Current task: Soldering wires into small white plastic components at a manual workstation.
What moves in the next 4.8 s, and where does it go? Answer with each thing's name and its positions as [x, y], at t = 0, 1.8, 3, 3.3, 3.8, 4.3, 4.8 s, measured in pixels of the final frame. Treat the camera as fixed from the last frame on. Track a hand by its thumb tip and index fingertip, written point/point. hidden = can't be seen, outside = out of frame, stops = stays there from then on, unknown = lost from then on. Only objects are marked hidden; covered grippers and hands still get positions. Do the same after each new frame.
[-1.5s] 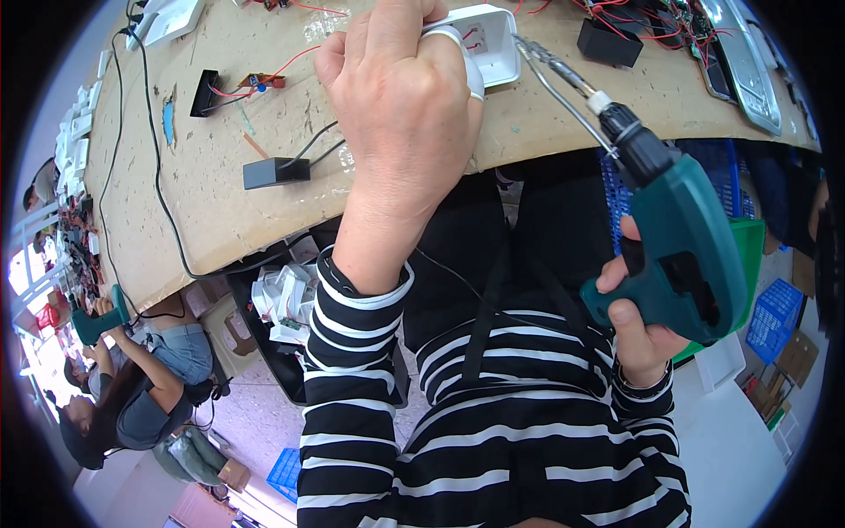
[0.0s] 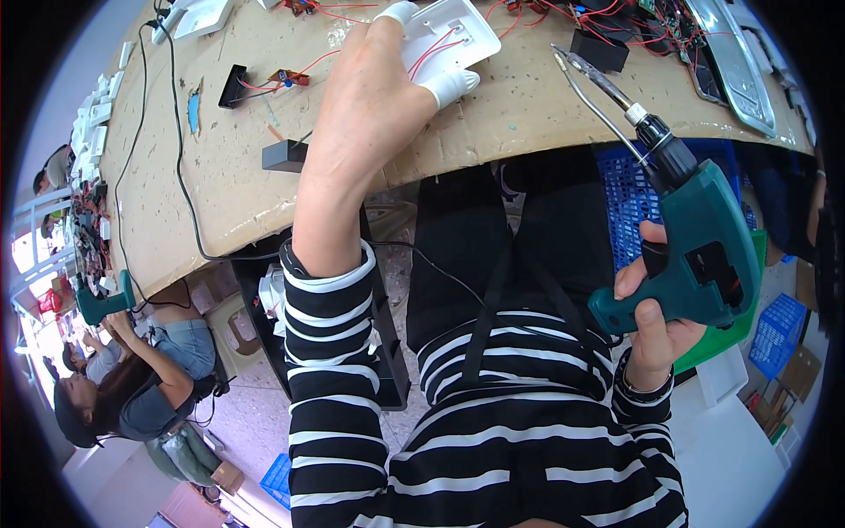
teal soldering gun: [700, 244] [709, 163] [727, 213] [682, 134] [429, 113] [458, 153] [447, 201]
white plastic housing: [202, 16] [180, 37] [430, 70] stops
circuit board with red wires and black block: [268, 83] [268, 83] [279, 79] [195, 128] [265, 169] [313, 217] [320, 225]
left hand: [480, 60]/[420, 6] [179, 37]/[184, 20] [269, 93]/[263, 73] [185, 151]/[181, 137] [255, 213]/[245, 179] [338, 241]/[299, 218] [335, 239]/[289, 225]
right hand: [644, 298]/[693, 214] [671, 219]/[691, 154] [677, 293]/[700, 194] [675, 285]/[633, 121] [549, 249]/[376, 111] [518, 310]/[403, 132] [449, 367]/[414, 166]

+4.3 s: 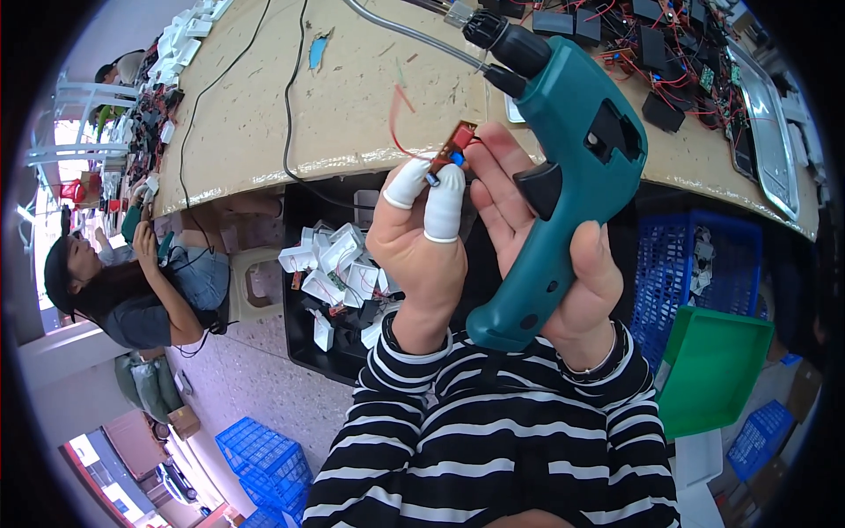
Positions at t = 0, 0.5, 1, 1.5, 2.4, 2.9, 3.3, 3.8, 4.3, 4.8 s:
teal soldering gun: [581, 132] [563, 162] [608, 132] [586, 130] [694, 168] [678, 146] [683, 151] [721, 176] [709, 281] [679, 269]
white plastic housing: [515, 108] [515, 108] [515, 108] [515, 108] [515, 108] [515, 108] [515, 108] [515, 108] [572, 88] [577, 91]
circuit board with red wires and black block: [453, 148] [453, 155] [507, 170] [507, 138] [493, 116] [544, 148] [559, 181] [525, 180] [522, 193] [530, 197]
left hand: [454, 180]/[429, 151] [444, 182]/[413, 155] [488, 205]/[461, 158] [511, 160]/[497, 119] [513, 115]/[520, 106] [547, 147]/[550, 136] [562, 182]/[563, 169] [553, 162]/[556, 148] [537, 112]/[535, 108] [549, 106]/[551, 93]
right hand: [609, 222]/[535, 117] [544, 271]/[531, 144] [590, 229]/[585, 123] [559, 244]/[575, 132] [676, 224]/[681, 144] [627, 190]/[661, 129] [617, 185]/[665, 126] [647, 193]/[697, 153] [647, 321]/[703, 266] [618, 322]/[663, 252]

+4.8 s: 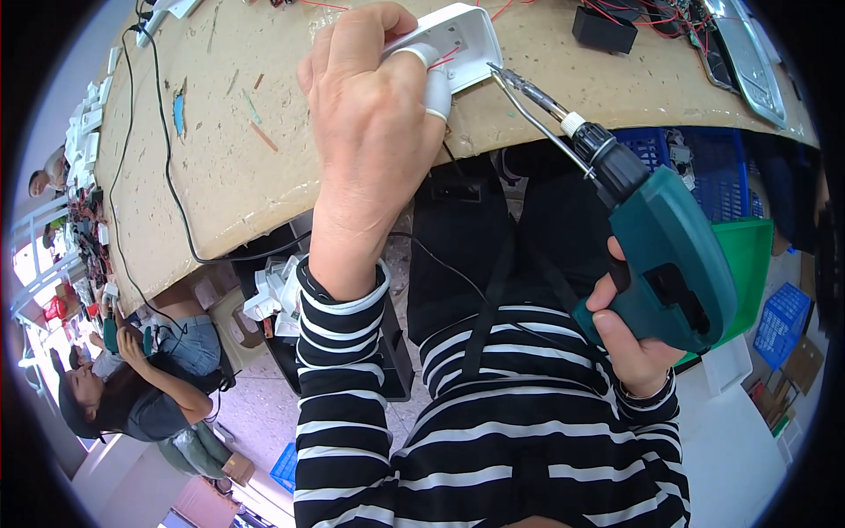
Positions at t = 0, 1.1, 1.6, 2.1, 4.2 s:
teal soldering gun: [663, 251] [647, 198] [645, 190] [644, 188] [648, 194]
left hand: [431, 75]/[426, 57] [446, 62]/[432, 48] [441, 57]/[433, 51] [442, 57]/[436, 49] [461, 52]/[431, 58]
right hand: [593, 324]/[638, 237] [589, 285]/[616, 190] [590, 276]/[621, 182] [586, 277]/[612, 190] [592, 281]/[619, 199]

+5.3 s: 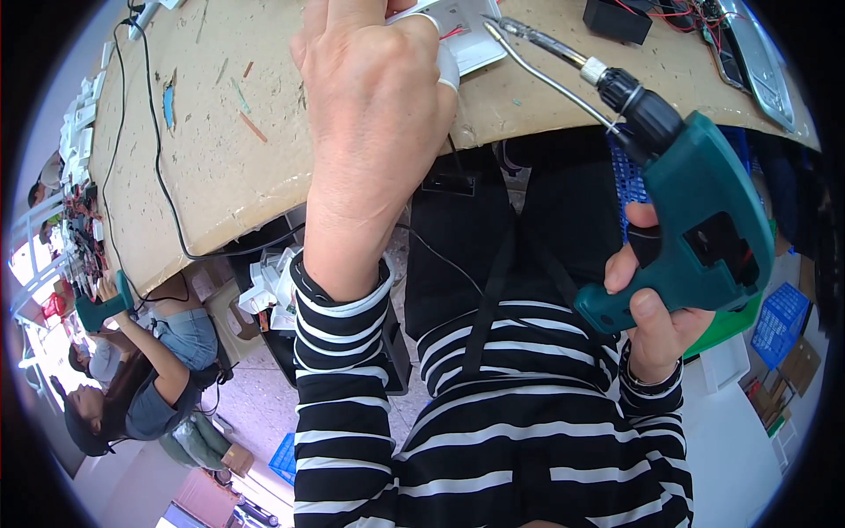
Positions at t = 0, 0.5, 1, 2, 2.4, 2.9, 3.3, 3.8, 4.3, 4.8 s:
teal soldering gun: [700, 211] [653, 84] [630, 51] [686, 230] [675, 207] [660, 184] stops
left hand: [448, 38]/[424, 39] [427, 62]/[421, 45] [438, 59]/[430, 45] [436, 42]/[429, 38] [427, 46]/[415, 45] [437, 47]/[429, 40] [437, 49]/[428, 46] [431, 51]/[425, 54] stops
right hand: [637, 292]/[682, 189] [659, 186]/[591, 49] [633, 125]/[561, 20] [623, 313]/[660, 212] [616, 289]/[652, 189] [603, 267]/[631, 168] [603, 259]/[635, 164] [598, 257]/[631, 175] [597, 257]/[635, 162] [592, 261]/[633, 168]

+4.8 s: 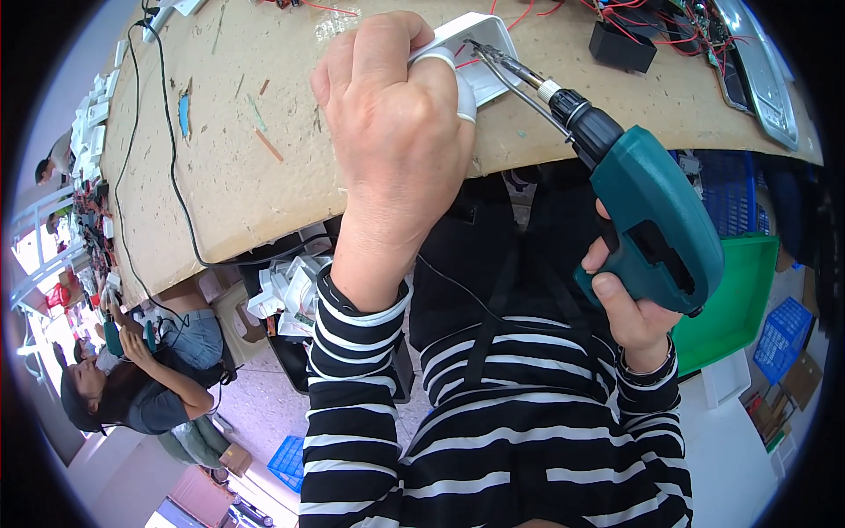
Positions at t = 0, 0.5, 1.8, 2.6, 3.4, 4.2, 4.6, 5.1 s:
teal soldering gun: [652, 215] [650, 213] [590, 56] [673, 106] [673, 251] [666, 226] [663, 218] [663, 215]
right hand: [590, 285]/[633, 199] [591, 284]/[633, 195] [606, 118]/[522, 34] [672, 181]/[619, 55] [617, 324]/[654, 229] [607, 302]/[643, 211] [604, 295]/[643, 209] [606, 288]/[639, 209]

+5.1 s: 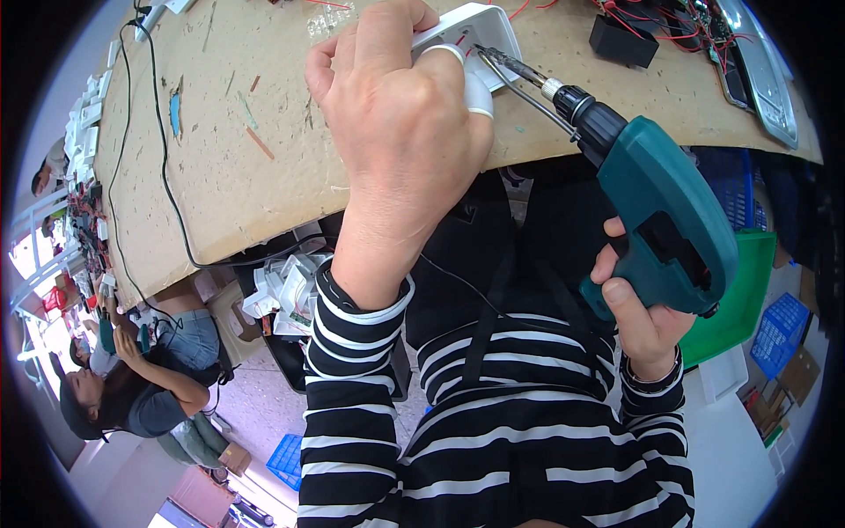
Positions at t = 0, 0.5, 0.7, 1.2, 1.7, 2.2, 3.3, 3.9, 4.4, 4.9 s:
teal soldering gun: [663, 211] [663, 208] [662, 209] [661, 215] [693, 243] [709, 245] [722, 309] [731, 270] [747, 163] [741, 146]
white plastic housing: [467, 48] [468, 46] [469, 48] [467, 49] [465, 53] [465, 43] [248, 328] hidden hidden hidden
white plastic housing: hidden hidden hidden hidden hidden hidden hidden outside outside [199, 66]
white plastic housing: hidden hidden hidden hidden hidden hidden hidden hidden outside [250, 15]
left hand: [459, 77]/[455, 63] [460, 77]/[456, 64] [462, 75]/[455, 65] [457, 76]/[447, 69] [482, 54]/[467, 45] [441, 70]/[436, 59] [261, 339]/[246, 331] [247, 326]/[235, 304] outside [219, 5]/outside
right hand: [605, 285]/[639, 204] [604, 289]/[625, 220] [607, 286]/[629, 217] [605, 292]/[646, 203] [632, 311]/[689, 216] [650, 314]/[701, 219] [657, 352]/[705, 259] [665, 341]/[714, 231] [706, 240]/[712, 148] [703, 222]/[710, 135]

